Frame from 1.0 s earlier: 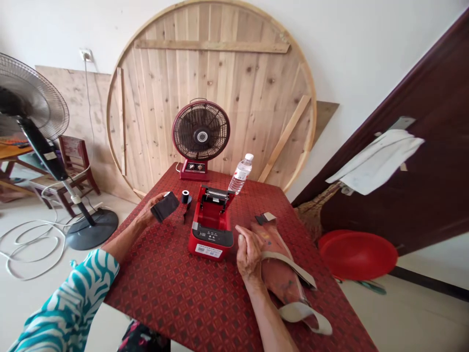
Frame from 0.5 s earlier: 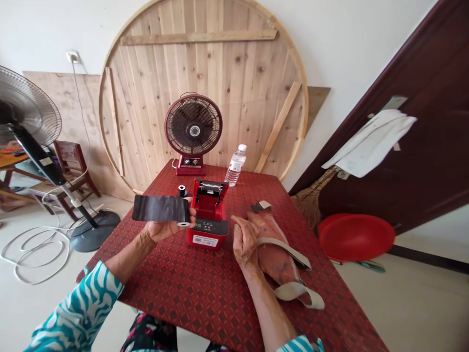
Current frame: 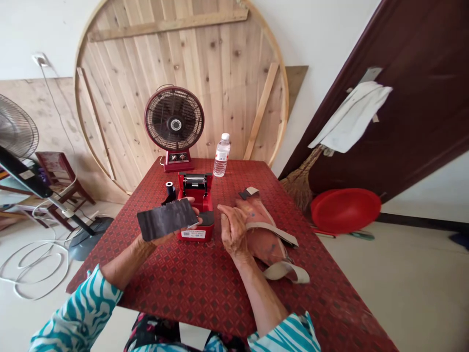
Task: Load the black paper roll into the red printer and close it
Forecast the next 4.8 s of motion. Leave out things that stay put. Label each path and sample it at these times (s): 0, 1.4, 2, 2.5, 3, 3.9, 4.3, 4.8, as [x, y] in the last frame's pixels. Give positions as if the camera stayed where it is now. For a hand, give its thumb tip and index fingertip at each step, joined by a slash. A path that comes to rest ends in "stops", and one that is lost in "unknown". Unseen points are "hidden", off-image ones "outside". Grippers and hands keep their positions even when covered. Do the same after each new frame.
black paper roll: [178, 216] [195, 211] [194, 207] [196, 208] [194, 206] [192, 212] [191, 213] hidden
left hand: [178, 208]/[189, 201] [195, 207]/[192, 200] [195, 207]/[199, 205] [197, 215]/[202, 206] [197, 224]/[199, 223] [199, 236]/[201, 234] [193, 240]/[200, 234] [194, 246]/[202, 239]
right hand: [224, 216]/[217, 208] [222, 219]/[219, 206] [224, 216]/[217, 206] [226, 214]/[219, 206] [225, 215]/[218, 208] [219, 182]/[217, 173] [215, 185]/[210, 179] [214, 206]/[208, 197]

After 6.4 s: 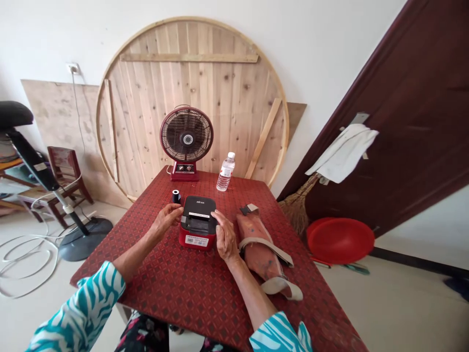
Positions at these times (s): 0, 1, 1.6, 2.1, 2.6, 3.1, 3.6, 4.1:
black paper roll: hidden hidden hidden [200, 206] [200, 215] [197, 215] [198, 217] [204, 210]
left hand: [184, 208]/[182, 208] [187, 211]/[184, 209] [185, 220]/[186, 211] [184, 220]/[186, 211] [199, 207]/[204, 208] [205, 210]/[207, 210] [199, 218]/[204, 215] [203, 210]/[209, 206]
right hand: [220, 226]/[213, 214] [213, 212]/[216, 204] [227, 220]/[225, 215] [226, 221]/[223, 216] stops

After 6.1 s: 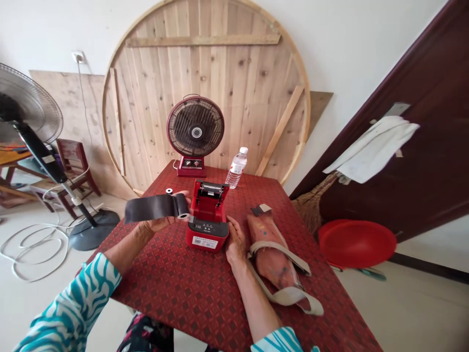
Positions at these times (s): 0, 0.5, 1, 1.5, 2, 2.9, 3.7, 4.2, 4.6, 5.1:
black paper roll: [173, 205] [192, 210] [206, 211] [206, 214] [208, 212] [206, 216] hidden hidden hidden [207, 218]
left hand: [178, 196]/[190, 197] [197, 195]/[206, 200] [209, 211]/[215, 206] [210, 217]/[215, 217] [213, 234]/[217, 228] [208, 242]/[214, 232] [198, 233]/[200, 215] [193, 216]/[191, 208] [191, 218]/[192, 207] [191, 219]/[192, 208]
right hand: [229, 224]/[227, 217] [229, 222]/[226, 216] [230, 222]/[226, 216] [230, 222]/[226, 216] [229, 223]/[226, 217] [236, 194]/[230, 187] [233, 224]/[222, 213] [230, 218]/[225, 211] stops

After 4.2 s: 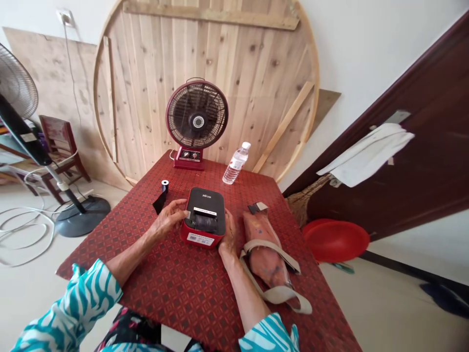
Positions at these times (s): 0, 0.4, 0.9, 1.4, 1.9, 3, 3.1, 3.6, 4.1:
black paper roll: hidden hidden [203, 214] [203, 214] [201, 213] [182, 187] stops
left hand: [189, 211]/[186, 202] [186, 213]/[187, 200] [186, 214]/[187, 202] [197, 202]/[200, 199] [203, 214]/[206, 213] unknown

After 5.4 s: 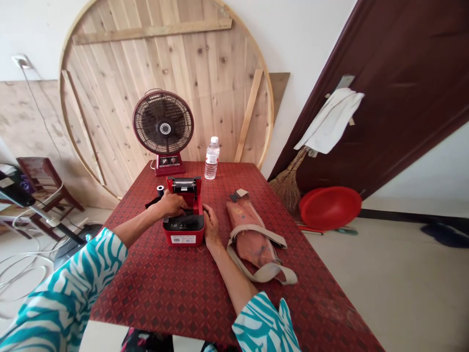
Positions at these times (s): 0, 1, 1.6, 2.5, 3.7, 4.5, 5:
left hand: [183, 213]/[188, 213] [181, 238]/[188, 229] [179, 247]/[186, 235] [179, 247]/[185, 233] [156, 214]/[161, 208] unknown
right hand: [204, 212]/[201, 205] [205, 212]/[201, 205] [211, 200]/[208, 194] [206, 219]/[196, 209] [204, 225]/[194, 212] [196, 229]/[194, 211] [196, 228]/[194, 210]

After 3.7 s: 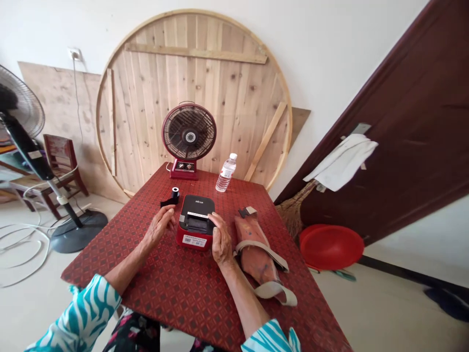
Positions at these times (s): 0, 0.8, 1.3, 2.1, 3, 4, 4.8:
black paper roll: hidden hidden hidden [199, 202] [196, 210] [184, 189] [164, 194]
right hand: [217, 230]/[209, 217] [209, 232]/[209, 215] [209, 232]/[210, 214] [224, 221]/[224, 213] [219, 219]/[214, 213] stops

